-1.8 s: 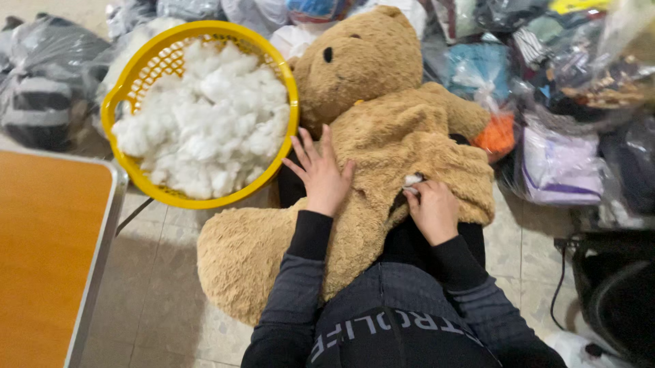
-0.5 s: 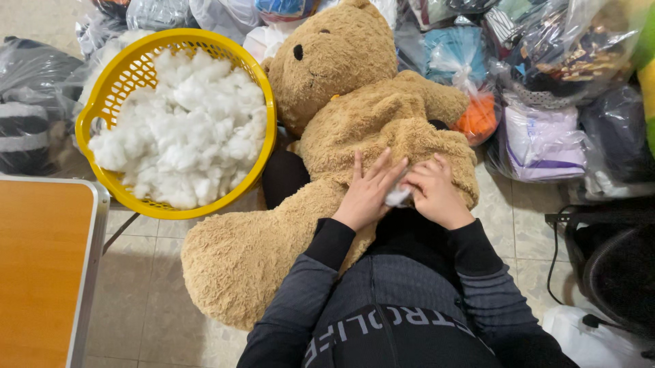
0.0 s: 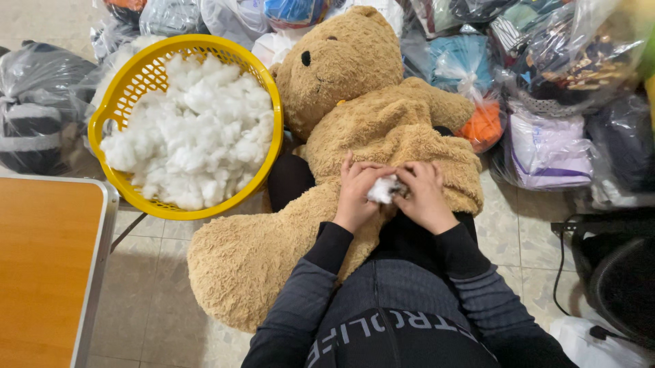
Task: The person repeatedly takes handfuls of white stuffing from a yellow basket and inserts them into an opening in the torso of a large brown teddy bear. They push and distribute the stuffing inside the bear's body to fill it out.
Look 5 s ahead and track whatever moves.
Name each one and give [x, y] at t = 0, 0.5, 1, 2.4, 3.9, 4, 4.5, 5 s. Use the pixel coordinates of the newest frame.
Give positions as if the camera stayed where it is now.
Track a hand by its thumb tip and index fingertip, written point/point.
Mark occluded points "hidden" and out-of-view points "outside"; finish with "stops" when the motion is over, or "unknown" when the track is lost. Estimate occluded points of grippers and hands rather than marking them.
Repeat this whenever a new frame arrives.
large brown teddy bear: [363, 156] [363, 163] [363, 163] [356, 155] [346, 146] [347, 146] stops
small tuft of white stuffing: [384, 189] [332, 176] [234, 163] hidden hidden hidden hidden hidden
clump of white stuffing: hidden hidden hidden hidden [321, 157] [327, 160] [349, 174] [359, 174]
left hand: [389, 188]/[393, 170] [342, 178]/[329, 152] [239, 156]/[219, 156] [341, 151]/[330, 122] [306, 154]/[311, 142] [314, 157]/[316, 144] [344, 164]/[342, 161] [340, 154]/[339, 151]
right hand: [393, 198]/[394, 174] [348, 192]/[349, 183] [256, 170]/[260, 165] [393, 144]/[405, 139] [332, 178]/[341, 168] [335, 181]/[342, 172] [356, 196]/[362, 191] [373, 191]/[377, 192]

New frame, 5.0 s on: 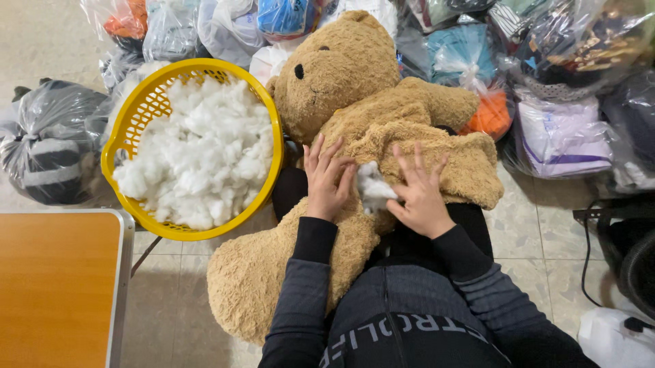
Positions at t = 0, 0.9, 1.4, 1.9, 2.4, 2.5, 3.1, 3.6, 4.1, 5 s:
clump of white stuffing: [374, 184] [372, 176] [332, 164] [322, 167] [365, 178] [368, 177] [387, 179] [356, 169] [344, 163] [349, 164]
left hand: [352, 166]/[351, 163] [376, 181]/[374, 164] [319, 170]/[324, 153] [316, 168]/[317, 157] [344, 176]/[350, 160] [346, 177]/[351, 161] [394, 206]/[379, 166] [354, 170]/[346, 161] [336, 168]/[332, 153] [344, 169]/[338, 156]
right hand: [389, 200]/[394, 201] [403, 181]/[412, 182] [364, 201]/[372, 174] [353, 200]/[354, 188] [387, 205]/[396, 202] [396, 203]/[407, 201] [396, 193]/[399, 188] [381, 203]/[380, 188] [367, 191]/[374, 191] [373, 195]/[370, 168]

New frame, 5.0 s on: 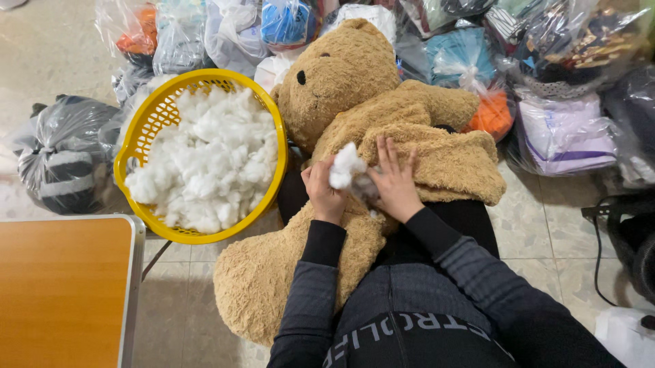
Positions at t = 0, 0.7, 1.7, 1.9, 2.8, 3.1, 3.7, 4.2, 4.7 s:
clump of white stuffing: [347, 166] [353, 168] [354, 168] [363, 174] [389, 176] [362, 164] [274, 174] [221, 191] hidden
left hand: [342, 171]/[336, 159] [339, 178]/[343, 158] [340, 177]/[344, 158] [343, 176]/[345, 159] [375, 181]/[377, 166] [343, 163]/[337, 155] [259, 183]/[233, 179] [218, 197]/[195, 214] [274, 179]/[234, 156]
right hand: [372, 196]/[368, 171] [374, 191]/[372, 187] [374, 203]/[374, 194] [383, 197]/[382, 184] [405, 184]/[399, 165] [378, 181]/[376, 148] [295, 192]/[301, 146] [264, 196]/[247, 166] [281, 197]/[263, 158]

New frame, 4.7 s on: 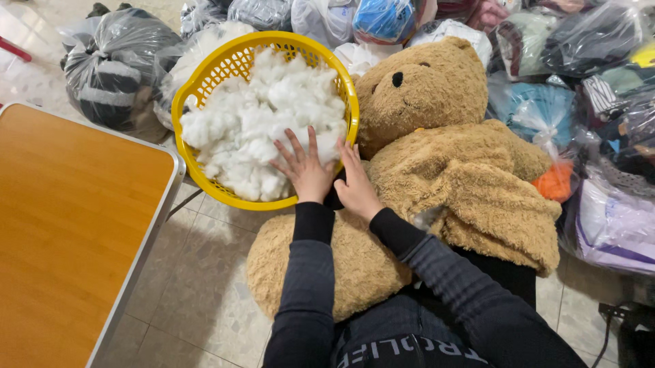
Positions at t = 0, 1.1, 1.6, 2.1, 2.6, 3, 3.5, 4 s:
large brown teddy bear: [434, 184] [434, 184] [430, 177] [429, 177] [425, 174] [420, 173] [420, 173] [428, 175]
left hand: [337, 162]/[310, 125] [313, 156]/[291, 134] [414, 191]/[407, 168] [417, 182]/[411, 178] [424, 159]/[421, 156] [417, 157]/[415, 152] [414, 164]/[413, 159] [422, 171]/[422, 163]
right hand: [342, 182]/[342, 138] [334, 210]/[325, 190] [444, 202]/[439, 194] [441, 212]/[438, 204] [432, 207]/[428, 171] [432, 203]/[427, 198] [417, 209]/[416, 175] [451, 215]/[444, 211]

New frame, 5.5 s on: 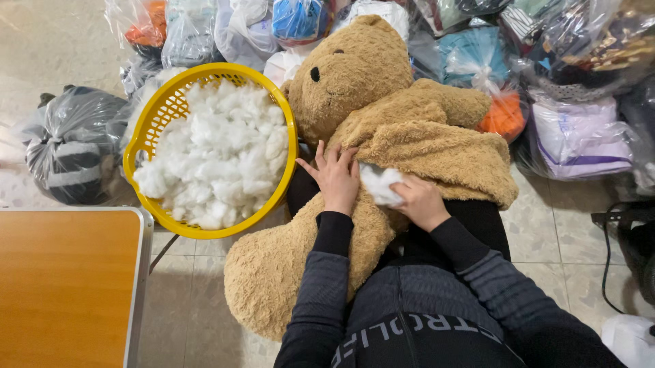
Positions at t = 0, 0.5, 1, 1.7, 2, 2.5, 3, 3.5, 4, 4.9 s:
large wad of white stuffing: [382, 184] [392, 165] [396, 167] [397, 181] [387, 165] [392, 153] [393, 151] [249, 105] [238, 104] [238, 104]
left hand: [357, 161]/[356, 153] [356, 161]/[356, 149] [370, 194]/[377, 172] [375, 186]/[382, 181] [376, 175]/[366, 167] [407, 201]/[404, 154] [384, 169]/[386, 154] [277, 124]/[228, 113] [295, 140]/[277, 127] [346, 161]/[340, 161]
right hand: [383, 204]/[392, 189] [398, 172]/[407, 157] [395, 193]/[409, 132] [404, 184]/[404, 165] [399, 176]/[405, 156] [402, 178]/[403, 156] [424, 162]/[422, 147] [401, 181]/[395, 175] [393, 187]/[393, 182] [378, 192]/[371, 187]

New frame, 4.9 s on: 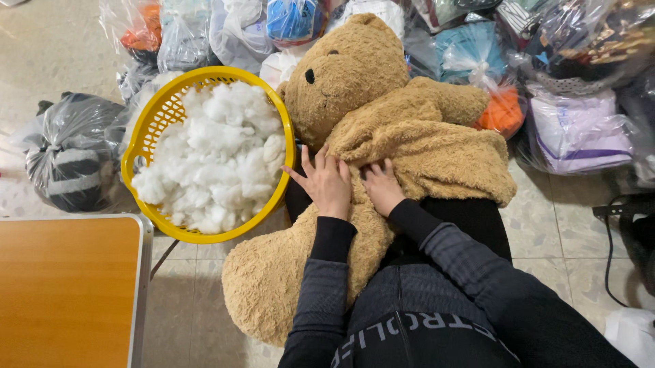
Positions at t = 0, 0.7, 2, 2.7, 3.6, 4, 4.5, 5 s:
round ball of white stuffing: hidden [386, 184] [354, 176] [363, 182] stops
long strand of white stuffing: hidden hidden hidden hidden [400, 185] [381, 205] [389, 196] [417, 169]
left hand: [342, 162]/[336, 161] [347, 163]/[342, 161] [358, 172]/[349, 161] [366, 177]/[357, 164] [358, 172]/[351, 160] [360, 174]/[353, 162] stops
right hand: [375, 191]/[369, 186] [397, 188]/[395, 179] [385, 214]/[373, 199] [382, 226]/[382, 224] [423, 162]/[423, 164] [386, 236]/[373, 190] [396, 196]/[390, 192] [447, 149]/[440, 141]

